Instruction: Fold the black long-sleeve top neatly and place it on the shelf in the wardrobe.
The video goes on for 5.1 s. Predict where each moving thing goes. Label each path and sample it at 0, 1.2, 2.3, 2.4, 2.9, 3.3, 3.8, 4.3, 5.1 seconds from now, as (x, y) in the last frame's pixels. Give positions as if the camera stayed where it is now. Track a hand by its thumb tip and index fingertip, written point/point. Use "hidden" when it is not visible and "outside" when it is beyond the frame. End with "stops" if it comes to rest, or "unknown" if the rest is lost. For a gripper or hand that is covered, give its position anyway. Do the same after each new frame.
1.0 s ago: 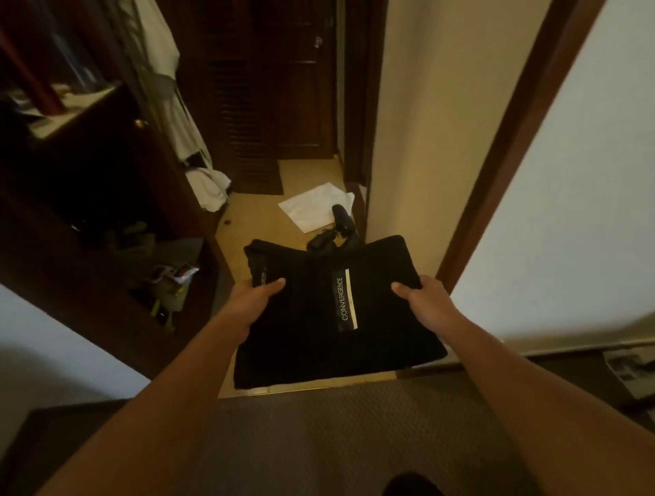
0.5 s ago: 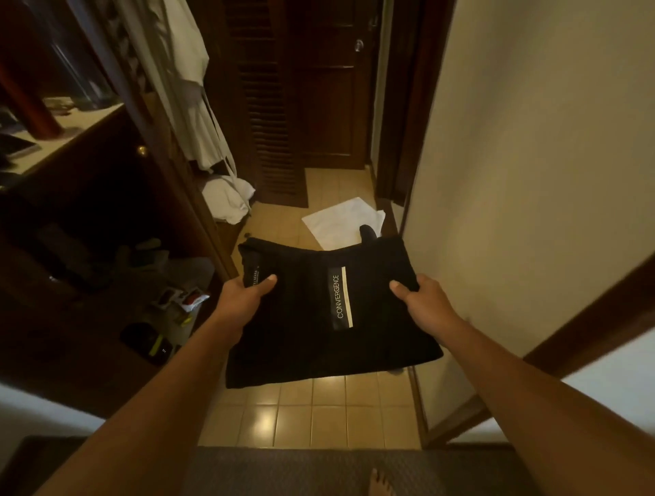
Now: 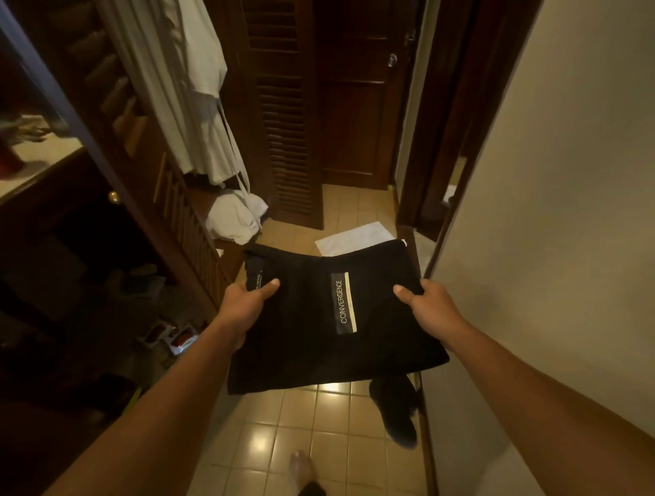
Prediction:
folded black long-sleeve top: (332, 315) (299, 161) (216, 129) (209, 130) (196, 186) (192, 207) (152, 203) (150, 217) (152, 213)
left hand: (279, 282)/(274, 284) (266, 142)/(262, 151) (189, 129)/(186, 132) (182, 135)/(181, 135) (176, 194)/(169, 194) (170, 216)/(163, 216) (124, 210)/(115, 210) (123, 232)/(115, 236) (158, 219)/(145, 222)
right hand: (395, 284)/(400, 283) (330, 142)/(335, 149) (231, 115)/(231, 115) (222, 117)/(221, 116) (202, 170)/(200, 168) (199, 188)/(195, 185) (163, 184)/(157, 180) (163, 196)/(157, 194) (167, 206)/(154, 199)

